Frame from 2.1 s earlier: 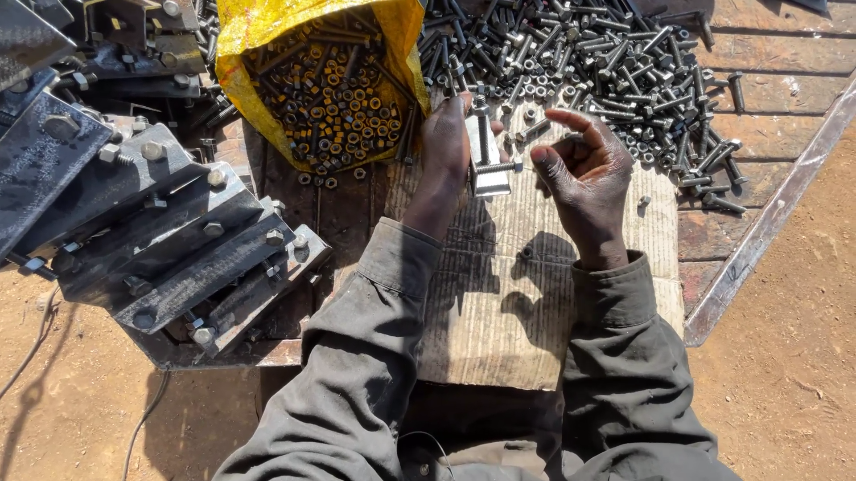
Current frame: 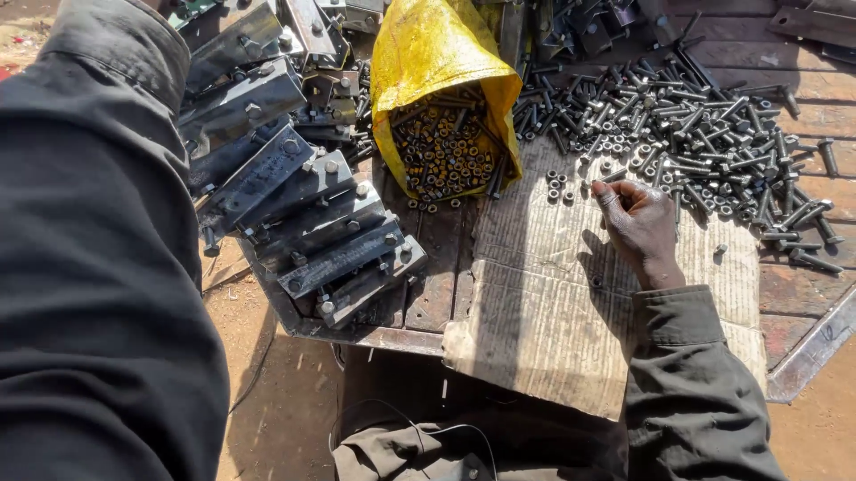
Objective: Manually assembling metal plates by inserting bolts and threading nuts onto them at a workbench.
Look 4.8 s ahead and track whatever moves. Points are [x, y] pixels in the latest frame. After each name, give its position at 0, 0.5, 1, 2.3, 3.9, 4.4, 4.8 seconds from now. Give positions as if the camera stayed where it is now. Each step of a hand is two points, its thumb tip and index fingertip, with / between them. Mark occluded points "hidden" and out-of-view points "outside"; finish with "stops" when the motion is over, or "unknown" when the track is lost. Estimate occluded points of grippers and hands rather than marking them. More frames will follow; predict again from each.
stack of steel angle brackets: [811, 24] [811, 24] [811, 24] [811, 24] [811, 24] [811, 24] [819, 8]
right hand: [596, 181]/[596, 203] [596, 189]/[594, 203] [600, 193]/[603, 208] [591, 200]/[592, 204] [815, 104]/[835, 80] [812, 128]/[832, 102] [794, 128]/[812, 102]

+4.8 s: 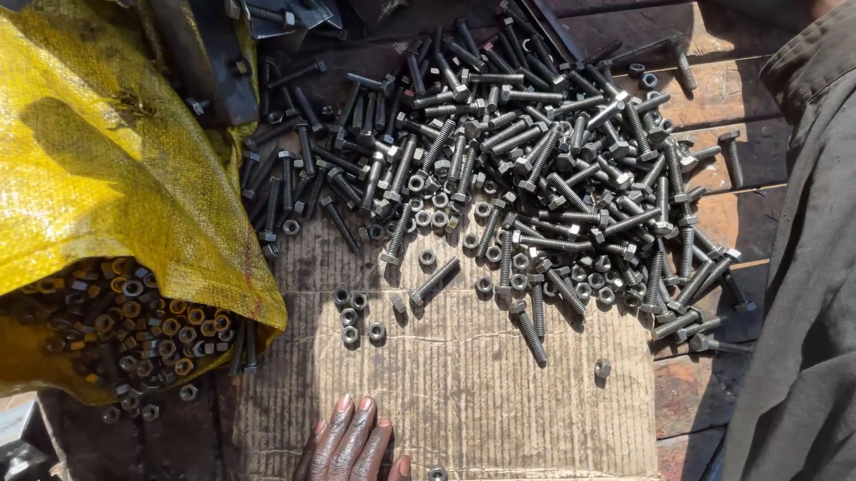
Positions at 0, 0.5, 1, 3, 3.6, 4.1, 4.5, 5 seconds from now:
stack of steel angle brackets: [792, 39] [778, 41] [766, 44] hidden hidden [276, 480] [283, 463] [282, 472]
bunch of steel angle brackets: hidden hidden hidden hidden [745, 3] outside [809, 98] outside
left hand: [411, 460]/[389, 422] [406, 456]/[390, 421] [399, 474]/[385, 439] unknown

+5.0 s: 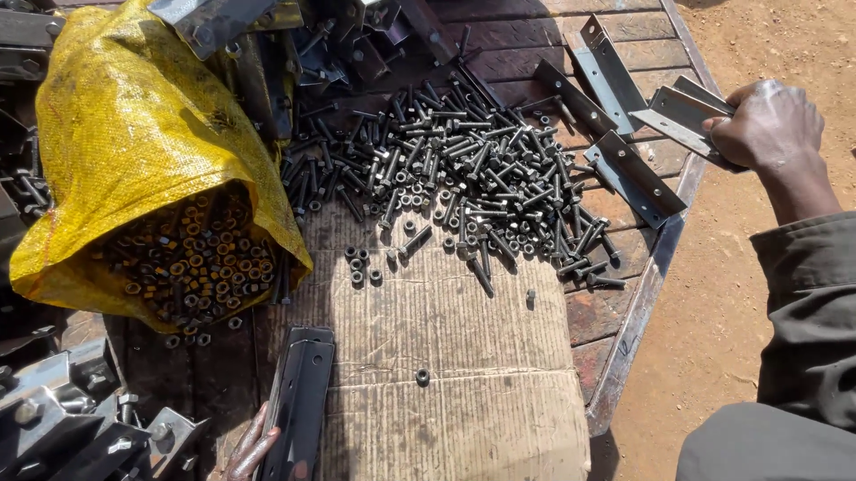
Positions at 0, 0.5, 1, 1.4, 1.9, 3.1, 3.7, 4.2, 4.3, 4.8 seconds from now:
stack of steel angle brackets: [297, 404] [261, 449] outside outside outside [293, 434] [310, 402] [281, 423] [272, 432] outside
bunch of steel angle brackets: [689, 120] [427, 299] [319, 421] [308, 424] [330, 406] hidden hidden hidden hidden hidden
small bunch of steel angle brackets: [635, 179] [635, 179] [635, 179] [635, 179] [635, 179] [682, 84] [620, 77] [588, 94] [599, 99] [443, 346]
left hand: outside/[280, 422] [276, 472]/[260, 438] outside/[250, 441] outside/[249, 440] outside/[245, 450] [282, 464]/[268, 428] [294, 465]/[278, 421] [278, 457]/[266, 421] [278, 464]/[264, 424] outside/[248, 447]
right hand: [700, 122]/[732, 100] [457, 304]/[460, 296] [344, 431]/[351, 419] [272, 463]/[308, 441] [326, 440]/[335, 430] [721, 97]/[711, 86] [612, 73]/[626, 68] [581, 94]/[603, 54] [594, 91]/[606, 65] [422, 314]/[421, 306]

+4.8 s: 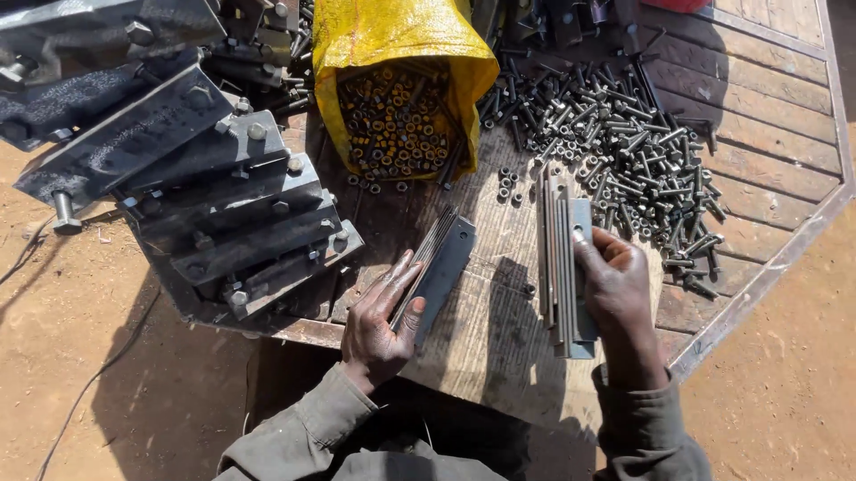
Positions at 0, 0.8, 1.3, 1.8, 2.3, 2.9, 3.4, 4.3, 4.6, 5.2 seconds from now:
stack of steel angle brackets: [435, 274] [423, 284] [434, 280] [427, 290] stops
small bunch of steel angle brackets: [567, 267] [457, 284] hidden hidden hidden hidden hidden hidden hidden hidden
steel angle bracket with holes: hidden hidden hidden [475, 311] [367, 329] [430, 285] [518, 304] [513, 302] [510, 295] [504, 279]
long hex bolt: hidden hidden hidden hidden hidden [508, 131] [580, 278] [541, 259] [527, 259] [524, 250]
long hex bolt: hidden hidden hidden hidden hidden [503, 144] [638, 269] [535, 276] [540, 286] [502, 313]
left hand: [422, 300]/[423, 262] [416, 335]/[412, 289] [379, 325]/[385, 302] [427, 352]/[414, 278] [366, 331]/[369, 330] [441, 259]/[434, 265] [540, 303]/[544, 263] [527, 297]/[535, 254] [512, 284]/[516, 243] [502, 278]/[505, 238]
right hand: [568, 231]/[565, 227] [483, 260]/[475, 258] [458, 291]/[453, 295] [492, 333]/[479, 352] [428, 150]/[444, 147] [516, 155]/[505, 142] [579, 275]/[586, 268] [561, 280]/[565, 256] [578, 284]/[567, 283] [492, 342]/[491, 301]

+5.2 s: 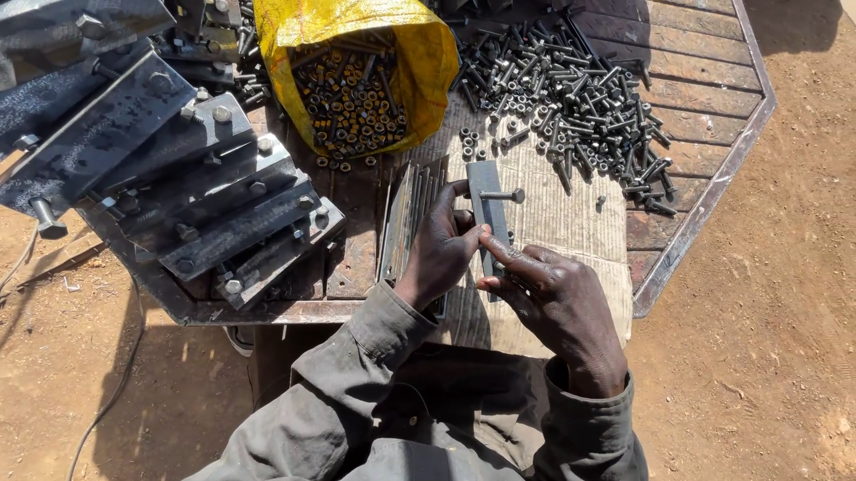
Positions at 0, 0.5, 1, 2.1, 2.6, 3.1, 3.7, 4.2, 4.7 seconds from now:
steel angle bracket with holes: [490, 227] [481, 248] [502, 234] [475, 225] [482, 228] [478, 227] [466, 222] [463, 214] [462, 214]
long hex bolt: [503, 196] [494, 198] [484, 200] [464, 182] [468, 185] [463, 185] [445, 180] stops
long hex bolt: [494, 252] [471, 278] [506, 269] [455, 254] [456, 256] hidden hidden hidden hidden
short hex bolt: hidden hidden hidden hidden [595, 139] [539, 126] [488, 161] [471, 155] [473, 153]
short hex bolt: hidden hidden hidden hidden [568, 190] [534, 216] [519, 243] [503, 271] [480, 272]
left hand: [488, 225]/[483, 189] [492, 198]/[488, 203] [497, 215]/[486, 188] [458, 190]/[465, 170] [463, 194]/[470, 175] [459, 193]/[466, 177] [448, 190]/[453, 174] [436, 186]/[442, 174] [440, 185]/[443, 172]
right hand: [490, 277]/[482, 240] [548, 200]/[553, 203] [546, 172]/[577, 154] [525, 190]/[542, 184] [598, 128]/[584, 131] [547, 115]/[529, 127] [486, 143]/[488, 134] [534, 186]/[508, 203] [494, 218]/[486, 219]

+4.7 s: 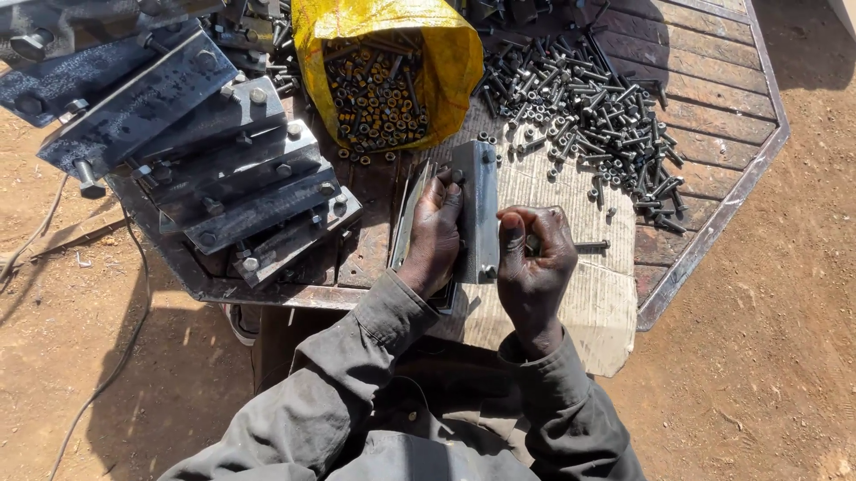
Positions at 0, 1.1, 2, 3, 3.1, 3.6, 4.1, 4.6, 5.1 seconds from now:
steel angle bracket with holes: [475, 214] [517, 54] [540, 61] stops
steel angle bracket with holes: hidden hidden hidden [462, 266] [476, 274] [528, 241] [493, 224] [525, 230] [511, 240]
dark hex bolt: hidden hidden hidden hidden hidden hidden [581, 205] [576, 188] [549, 196]
left hand: [454, 185]/[458, 173] [483, 194]/[490, 174] [444, 166]/[428, 154] [481, 203]/[479, 230] [525, 227]/[508, 250] [541, 183]/[526, 195] [483, 163]/[487, 189] [523, 184]/[532, 189] [515, 192]/[524, 187]
right hand: [509, 215]/[499, 216] [542, 66]/[547, 64] [548, 166]/[567, 160] [562, 185]/[564, 181] [563, 186]/[565, 187] [573, 195]/[568, 186] [586, 184]/[593, 178] [606, 182]/[576, 175] [540, 205]/[552, 168]

